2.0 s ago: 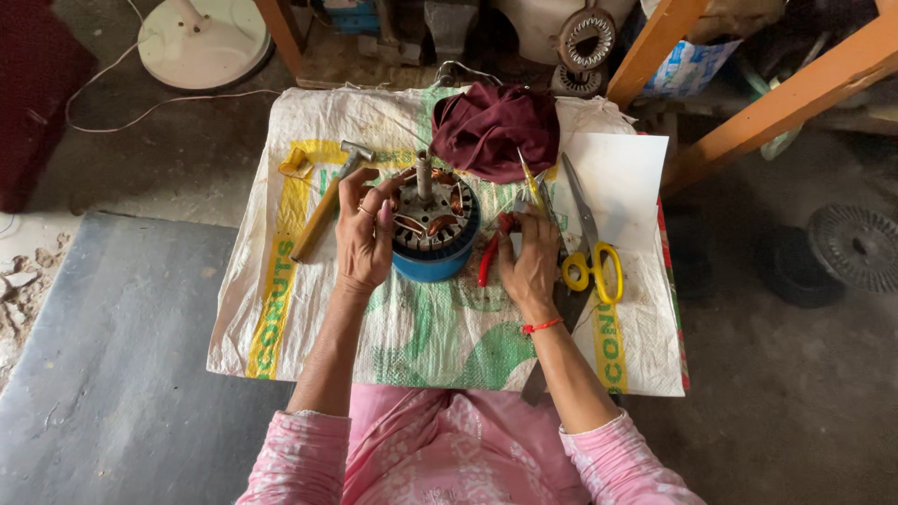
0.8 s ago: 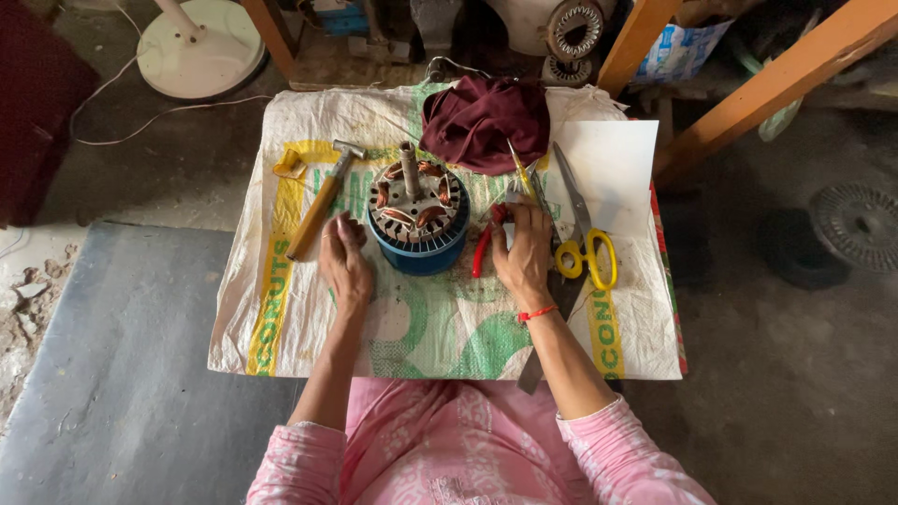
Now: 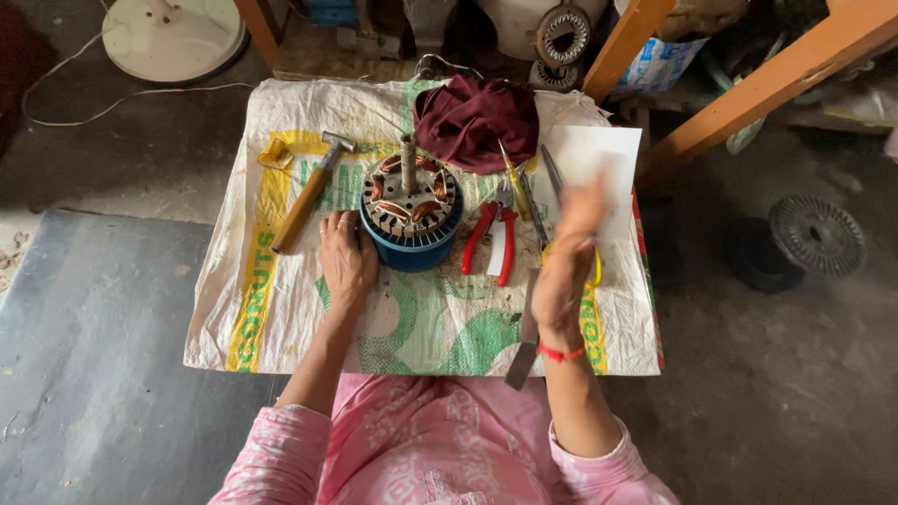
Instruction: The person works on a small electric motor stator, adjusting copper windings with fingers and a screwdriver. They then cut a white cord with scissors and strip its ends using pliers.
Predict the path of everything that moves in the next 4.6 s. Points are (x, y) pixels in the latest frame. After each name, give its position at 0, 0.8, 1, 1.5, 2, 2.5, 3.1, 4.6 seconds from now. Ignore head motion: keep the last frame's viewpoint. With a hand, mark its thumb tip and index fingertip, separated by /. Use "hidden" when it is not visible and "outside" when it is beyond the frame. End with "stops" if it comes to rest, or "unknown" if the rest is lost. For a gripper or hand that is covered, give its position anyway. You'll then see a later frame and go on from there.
left hand: (361, 223)/(360, 214) (363, 224)/(361, 215) (363, 225)/(362, 215) (363, 229)/(362, 217) (364, 227)/(363, 216) (363, 227)/(363, 216) (359, 216)/(359, 212) (404, 211)/(404, 199)
right hand: (588, 239)/(592, 182) (426, 212)/(408, 200) (424, 212)/(411, 203) (428, 211)/(410, 202) (413, 212)/(410, 197) (415, 211)/(412, 201) (416, 210)/(415, 200) (419, 209)/(421, 198)

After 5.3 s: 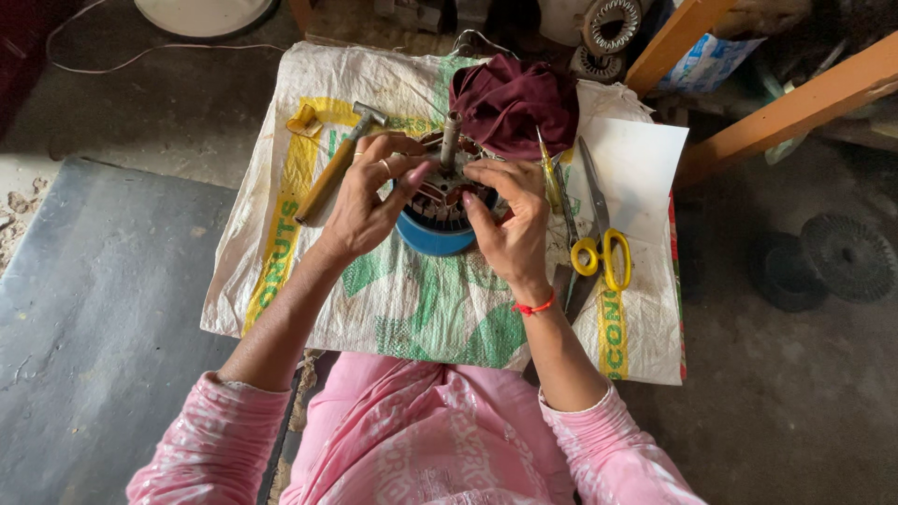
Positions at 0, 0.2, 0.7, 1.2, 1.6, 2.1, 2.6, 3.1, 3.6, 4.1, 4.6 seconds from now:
left hand: (424, 176)/(431, 162) (399, 188)/(406, 147) (389, 211)/(361, 172) (424, 244)/(395, 183) (428, 246)/(406, 189) (426, 242)/(407, 188) (429, 244)/(396, 181) (428, 244)/(394, 181) (430, 242)/(396, 180) (435, 243)/(404, 184) (380, 210)/(364, 175)
right hand: (463, 192)/(466, 172) (454, 202)/(454, 182) (453, 211)/(449, 197) (514, 216)/(539, 187) (502, 214)/(525, 190) (503, 211)/(521, 188) (461, 228)/(454, 179) (448, 215)/(444, 162) (444, 215)/(443, 170) (439, 211)/(441, 172) (615, 182)/(613, 167)

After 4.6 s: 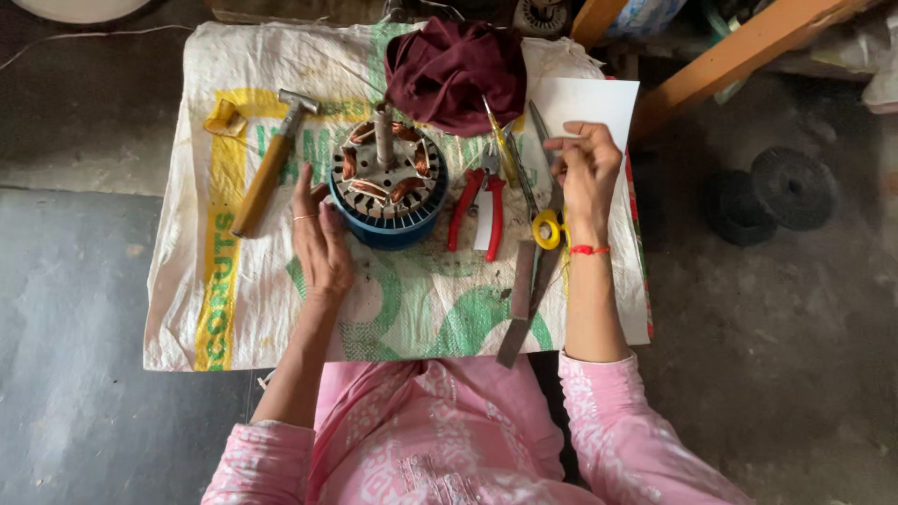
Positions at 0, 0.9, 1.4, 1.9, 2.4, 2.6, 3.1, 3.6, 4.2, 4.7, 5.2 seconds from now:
motor stator on blue spool: (387, 180) (387, 180) (387, 180) (387, 180) (387, 180) (387, 180) (387, 180) (387, 180) (385, 176) (306, 111) (272, 103)
left hand: (323, 205)/(301, 167) (312, 191)/(320, 184) (308, 201)/(318, 193) (487, 289)/(479, 265) (475, 299)/(478, 294) (467, 308)/(465, 297) (467, 297)/(464, 307) (419, 272)/(382, 254) (402, 197)/(368, 193) (354, 153)/(284, 128) (324, 140)/(249, 114)
right hand: (569, 148)/(566, 133) (509, 203)/(516, 194) (535, 187)/(535, 189) (548, 207)/(544, 209) (497, 290)/(494, 287) (487, 294)/(485, 290) (489, 271)/(490, 275) (571, 190)/(568, 198) (565, 186)/(566, 190) (555, 188)/(557, 192) (531, 192)/(534, 189)

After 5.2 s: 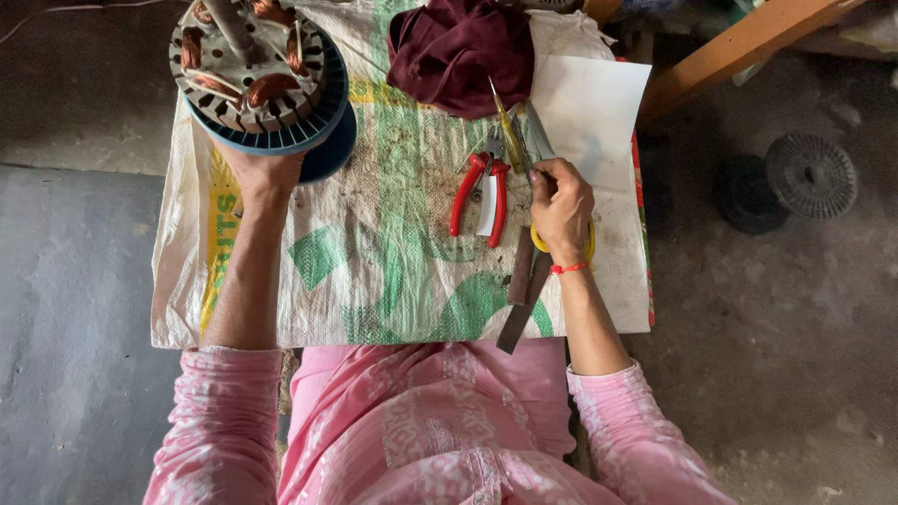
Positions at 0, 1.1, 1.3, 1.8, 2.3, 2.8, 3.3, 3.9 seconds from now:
motor stator on blue spool: (261, 77) (361, 150) (364, 143) (365, 139) (363, 140) (366, 140) (370, 133) (372, 135)
yellow-handled scissors: (544, 210) (544, 210) (544, 210) (551, 211) (550, 207) (555, 183) (564, 182) (564, 182)
left hand: (318, 116)/(237, 86) (382, 184)/(366, 168) (393, 184)/(364, 161) (394, 183)/(356, 156) (395, 183)/(362, 160) (397, 183)/(363, 157) (395, 184)/(356, 154) (522, 253)/(520, 244)
right hand: (536, 172)/(539, 168) (549, 204)/(552, 200) (564, 179)/(567, 177) (538, 233)/(564, 180) (558, 212)/(557, 185) (569, 220)/(572, 207) (570, 256)/(574, 248) (511, 261)/(516, 256)

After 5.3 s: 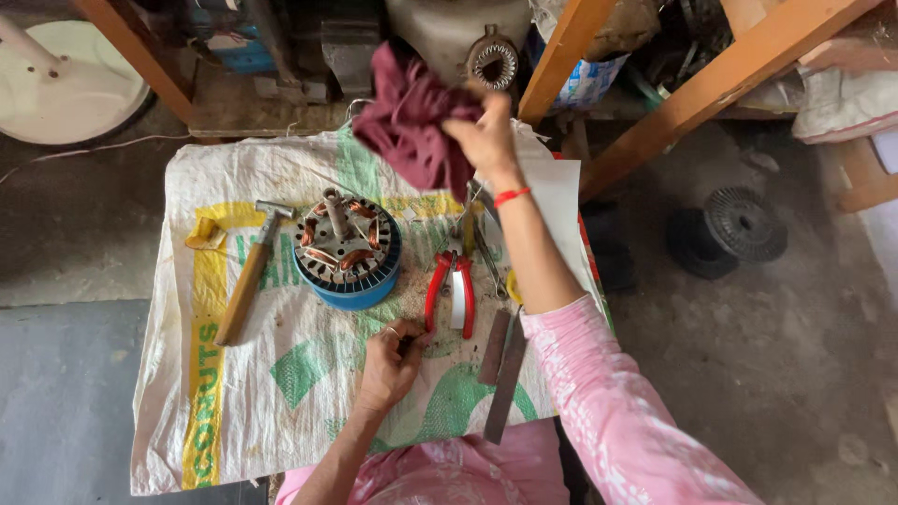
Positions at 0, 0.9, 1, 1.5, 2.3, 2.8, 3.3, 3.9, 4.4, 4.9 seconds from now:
maroon cloth: (417, 119) (382, 165) stops
white cord: hidden hidden hidden (495, 149) (500, 189) (530, 215) (457, 239) (465, 284) (450, 327) (527, 278)
left hand: (423, 336)/(418, 335) (422, 337)/(420, 335) (424, 336)/(422, 333) (425, 334)/(420, 332) (437, 346)/(431, 342) (390, 313)/(389, 325) (202, 298)/(200, 313) (200, 290)/(201, 300) (397, 269)/(394, 277) (423, 276)/(421, 280)
right hand: (446, 122)/(460, 87) (476, 176)/(469, 153) (490, 181)/(478, 172) (492, 142)/(499, 121) (561, 161)/(513, 161) (682, 106)/(672, 87) (666, 139)/(668, 121) (702, 132)/(708, 115) (465, 311)/(452, 237) (537, 226)/(540, 234)

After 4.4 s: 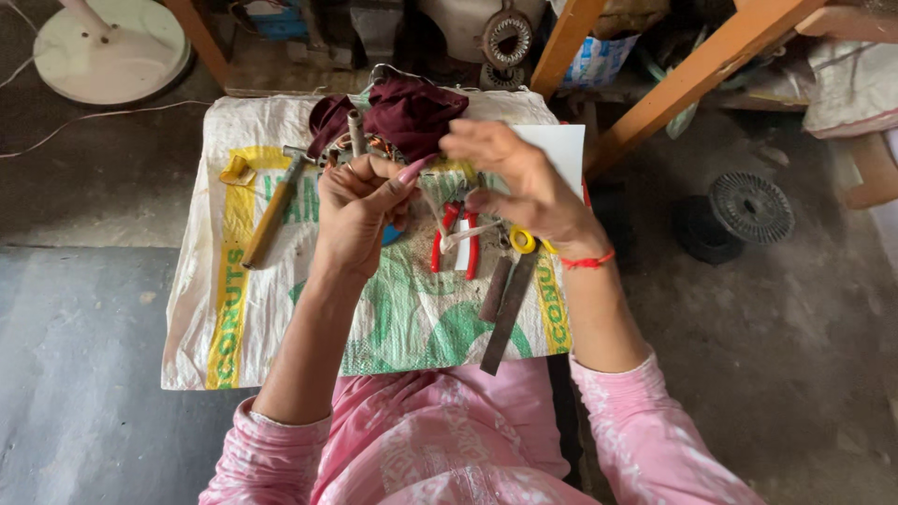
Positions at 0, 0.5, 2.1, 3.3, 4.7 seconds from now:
white cord: (449, 229) (520, 206) (468, 184) (500, 273) (495, 292)
left hand: (408, 173)/(405, 181) (431, 201)/(429, 205) (133, 175)/(131, 176) (501, 215)/(496, 213) (489, 233)/(485, 229)
right hand: (461, 207)/(454, 145) (530, 160)/(533, 168) (658, 145)/(662, 141) (518, 219)/(515, 226) (501, 241)/(502, 239)

